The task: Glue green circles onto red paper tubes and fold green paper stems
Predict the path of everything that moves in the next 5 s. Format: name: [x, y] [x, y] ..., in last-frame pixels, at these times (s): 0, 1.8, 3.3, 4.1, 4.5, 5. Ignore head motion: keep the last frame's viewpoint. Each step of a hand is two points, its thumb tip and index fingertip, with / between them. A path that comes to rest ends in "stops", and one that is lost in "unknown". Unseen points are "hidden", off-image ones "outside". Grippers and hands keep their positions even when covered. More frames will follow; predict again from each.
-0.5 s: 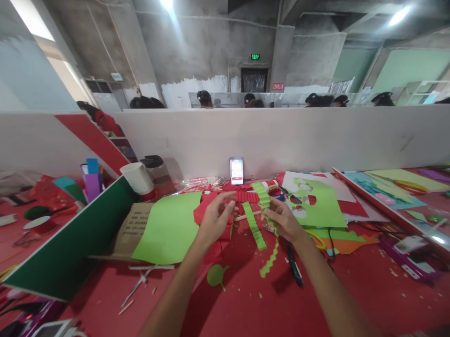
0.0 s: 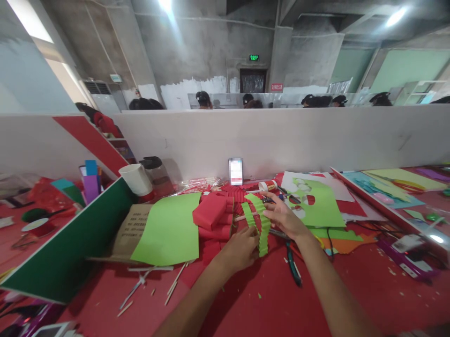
long pleated green paper strip: [265, 221] [280, 233] [289, 237] [286, 250] [279, 255] [251, 262]
short green paper strip: [251, 222] [253, 220] [258, 223] [256, 216] stops
left hand: [258, 252]/[261, 247] [257, 235]/[257, 236] [266, 250]/[269, 255] unknown
right hand: [264, 213]/[261, 193] [265, 208]/[268, 211] [270, 206]/[270, 204] [269, 212]/[271, 208] [260, 224]/[257, 219] [265, 229]/[259, 222]

